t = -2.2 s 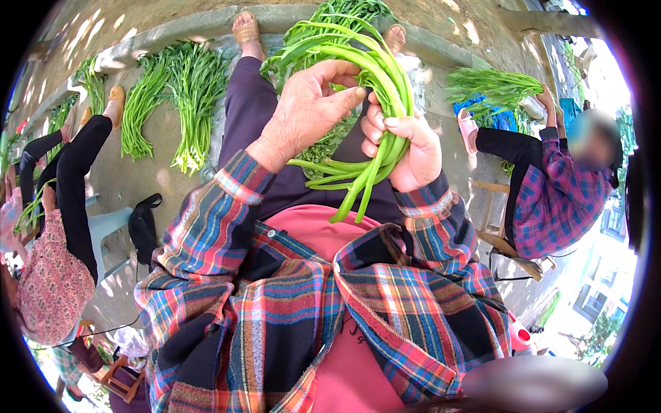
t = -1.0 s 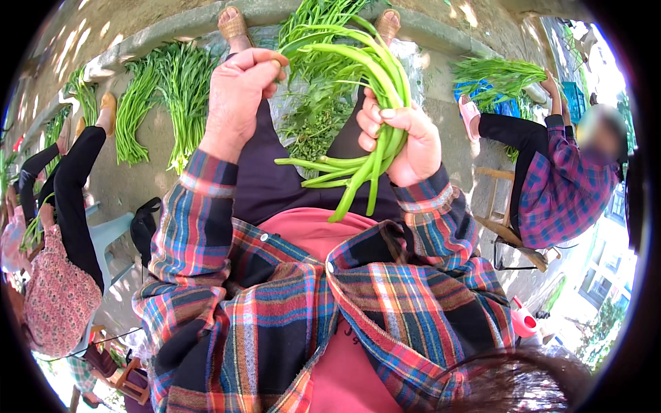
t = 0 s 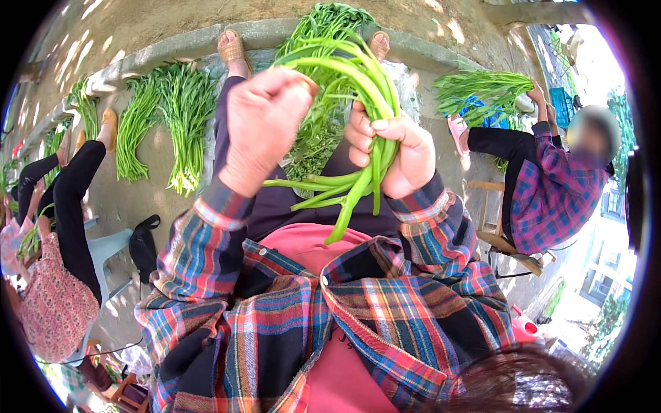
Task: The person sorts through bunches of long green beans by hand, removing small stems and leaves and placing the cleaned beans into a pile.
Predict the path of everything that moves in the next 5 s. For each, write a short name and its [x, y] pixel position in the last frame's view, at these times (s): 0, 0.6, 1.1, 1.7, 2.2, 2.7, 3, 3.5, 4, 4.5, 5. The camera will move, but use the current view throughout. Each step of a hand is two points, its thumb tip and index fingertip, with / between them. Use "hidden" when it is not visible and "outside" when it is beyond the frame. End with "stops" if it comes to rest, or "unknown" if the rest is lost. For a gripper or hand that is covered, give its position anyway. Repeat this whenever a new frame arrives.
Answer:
bunch of long green leafy stems: [380, 108] [375, 106] [374, 119] [377, 100] [331, 96] [323, 111] [323, 120] [326, 123] [343, 125] [352, 126] [359, 123]
left hand: [302, 88]/[307, 89] [343, 111]/[346, 90] [334, 116]/[340, 106] [316, 108]/[326, 109] [337, 69]/[340, 70] [322, 89]/[330, 74] [294, 101]/[294, 96] [300, 95]/[304, 88] [283, 98]/[286, 89] [271, 103]/[274, 95] [270, 97]/[276, 94]
right hand: [383, 124]/[359, 104] [371, 128]/[354, 102] [366, 132]/[354, 112] [367, 121]/[348, 102] [321, 148]/[312, 103] [314, 155]/[303, 125] [312, 157]/[302, 129] [318, 160]/[308, 134] [335, 158]/[327, 136] [339, 155]/[331, 132] [345, 155]/[338, 130]

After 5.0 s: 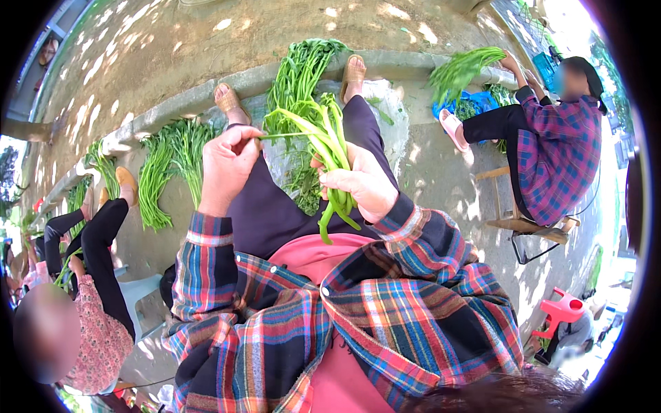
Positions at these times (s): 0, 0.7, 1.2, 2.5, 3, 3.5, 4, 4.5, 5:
bunch of long green leafy stems: [332, 147] [341, 144] [325, 141] [309, 148] [313, 152] [316, 153] [320, 149] [313, 150] [314, 152]
left hand: [255, 141]/[261, 137] [286, 172]/[284, 155] [278, 109]/[284, 101] [264, 126]/[255, 97] [278, 128]/[278, 119] [268, 128]/[271, 122] [275, 134]/[275, 133] [293, 151]/[309, 157] [304, 125]/[334, 143]
right hand: [324, 178]/[316, 157] [334, 170]/[327, 148] [321, 174]/[314, 152] [304, 186]/[298, 167] [311, 186]/[302, 165] [311, 184]/[303, 166] [316, 179]/[309, 162] [309, 181]/[302, 166] [312, 180]/[303, 171]

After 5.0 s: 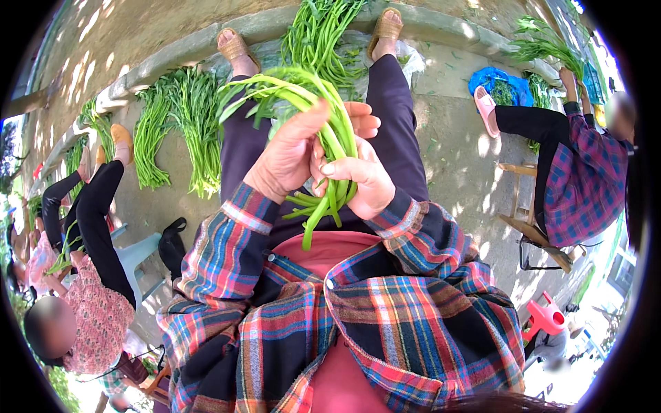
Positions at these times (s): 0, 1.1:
bunch of long green leafy stems: [335, 132] [286, 86]
left hand: [325, 99]/[359, 122] [326, 117]/[324, 107]
right hand: [330, 168]/[319, 152] [365, 133]/[354, 95]

